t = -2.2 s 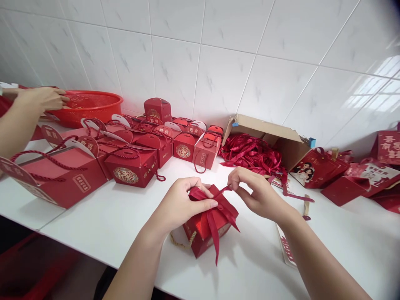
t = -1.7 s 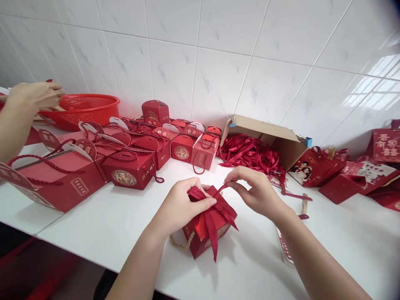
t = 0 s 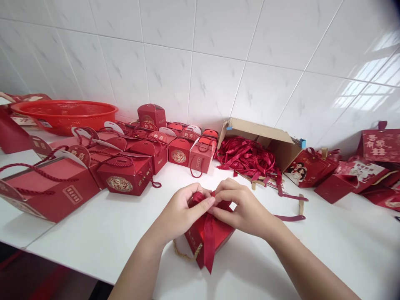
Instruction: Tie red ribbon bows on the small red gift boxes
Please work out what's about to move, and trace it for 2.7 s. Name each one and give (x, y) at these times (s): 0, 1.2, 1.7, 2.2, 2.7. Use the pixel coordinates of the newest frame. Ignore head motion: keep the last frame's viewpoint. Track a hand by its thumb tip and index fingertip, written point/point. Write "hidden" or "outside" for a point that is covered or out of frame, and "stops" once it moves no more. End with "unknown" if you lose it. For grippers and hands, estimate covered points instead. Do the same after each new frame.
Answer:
small red gift box with bow and gold cord: (209, 233) (298, 182) (328, 191) stops
small red gift box with red cord: (126, 174) (126, 170) (130, 175) (164, 181) (199, 201)
left hand: (214, 196)/(205, 205) (145, 172)/(139, 165) (159, 180)/(152, 173) (165, 177)/(158, 169) (196, 194)/(189, 192)
right hand: (210, 209)/(210, 212) (289, 164)/(286, 171) (245, 180)/(242, 170) (241, 181)/(238, 183) (238, 176)/(236, 179)

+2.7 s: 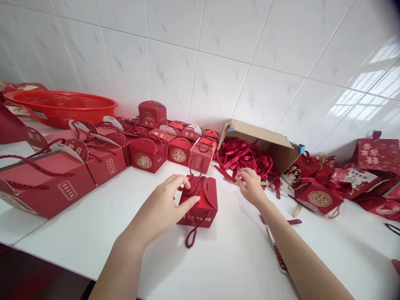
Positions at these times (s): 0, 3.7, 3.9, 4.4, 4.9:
small red gift box with red cord: (198, 202) (198, 216) (198, 222) (202, 223) (203, 225)
red satin ribbon: (240, 178) (288, 211) (259, 221) (258, 241) (257, 244)
right hand: (237, 178)/(235, 181) (298, 163)/(301, 161) (297, 155)/(295, 155) (226, 202)/(226, 191) (219, 204)/(224, 198)

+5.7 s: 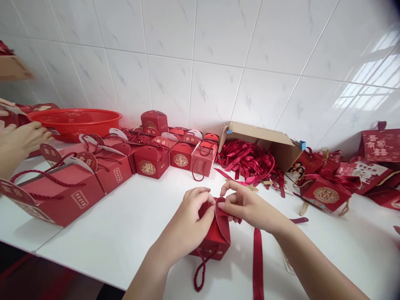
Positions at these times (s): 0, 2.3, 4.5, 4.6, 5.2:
small red gift box with red cord: (211, 230) (186, 220) (181, 217) (182, 214) (186, 218)
red satin ribbon: (258, 242) (258, 288) (259, 290) (259, 288) (274, 279)
left hand: (211, 205)/(216, 212) outside/(156, 277) unknown
right hand: (217, 205)/(223, 201) (199, 222)/(197, 226) (200, 220)/(198, 221) (199, 218)/(198, 221) (225, 198)/(205, 217)

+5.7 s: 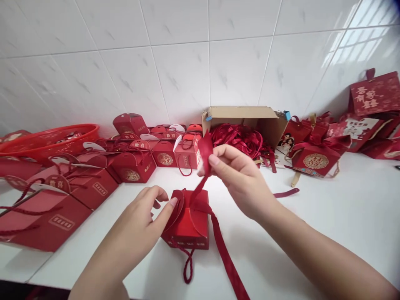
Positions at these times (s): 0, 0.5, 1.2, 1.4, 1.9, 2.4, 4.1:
small red gift box with red cord: (188, 219) (182, 219) (191, 220) (191, 220) (190, 221) (193, 222) (197, 221)
red satin ribbon: (214, 220) (190, 206) (205, 224) (206, 223) (205, 225) (209, 227) (169, 203)
left hand: (177, 198)/(168, 205) (164, 201)/(168, 210) (170, 205)/(177, 194) (171, 208)/(179, 198) (172, 197)/(178, 212) (176, 194)/(180, 203) (128, 183)/(120, 185)
right hand: (211, 156)/(215, 165) (225, 148)/(221, 161) (183, 202)/(192, 216) (183, 199)/(191, 213) (182, 205)/(189, 217) (187, 199)/(194, 208) (209, 217)/(213, 183)

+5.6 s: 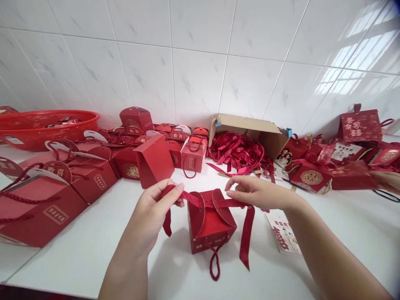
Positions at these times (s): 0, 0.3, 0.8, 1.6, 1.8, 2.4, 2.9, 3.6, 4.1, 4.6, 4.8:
small red gift box with red cord: (211, 222) (211, 221) (211, 221) (213, 226) (216, 229) (223, 252) (229, 258) (232, 251) (226, 250) (228, 251) (237, 252)
red satin ribbon: (209, 203) (210, 200) (210, 201) (212, 205) (214, 205) (219, 214) (222, 215) (227, 213) (226, 213) (228, 213) (232, 215)
left hand: (185, 184)/(181, 199) (176, 181)/(173, 189) (165, 183)/(165, 191) (88, 174)/(150, 159) (135, 171)/(154, 153) (177, 135)/(188, 109) (188, 125)/(198, 111) (176, 118)/(189, 100) (176, 126)/(187, 108) (181, 125)/(192, 107) (175, 121)/(190, 100)
right hand: (228, 194)/(229, 198) (238, 195)/(255, 204) (258, 181)/(281, 192) (269, 141)/(259, 151) (265, 147)/(257, 145) (249, 145)/(247, 128) (258, 136)/(250, 115) (272, 134)/(273, 104) (278, 133)/(275, 116) (283, 129)/(281, 115) (293, 129)/(293, 114)

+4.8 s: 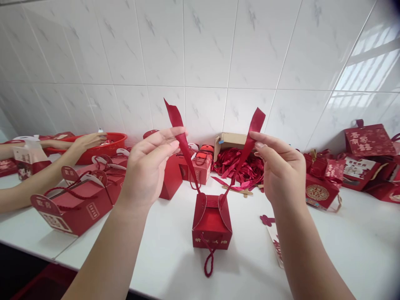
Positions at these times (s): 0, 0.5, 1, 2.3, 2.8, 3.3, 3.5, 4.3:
small red gift box with red cord: (212, 222) (204, 234) stops
red satin ribbon: (212, 200) (207, 206) (207, 205) (212, 181) (208, 179) (207, 177) (208, 177) (207, 173)
left hand: (179, 142)/(187, 131) (173, 141)/(182, 130) (185, 145)/(190, 137) (211, 169)/(205, 154) (205, 165)/(205, 160) (203, 166)/(204, 163) (202, 168)/(204, 164) (189, 160)/(187, 150)
right hand: (257, 145)/(253, 135) (255, 148)/(252, 138) (252, 149)/(246, 140) (215, 174)/(211, 175) (229, 174)/(208, 175) (226, 170)/(209, 174) (226, 169)/(209, 171) (226, 177)/(211, 184)

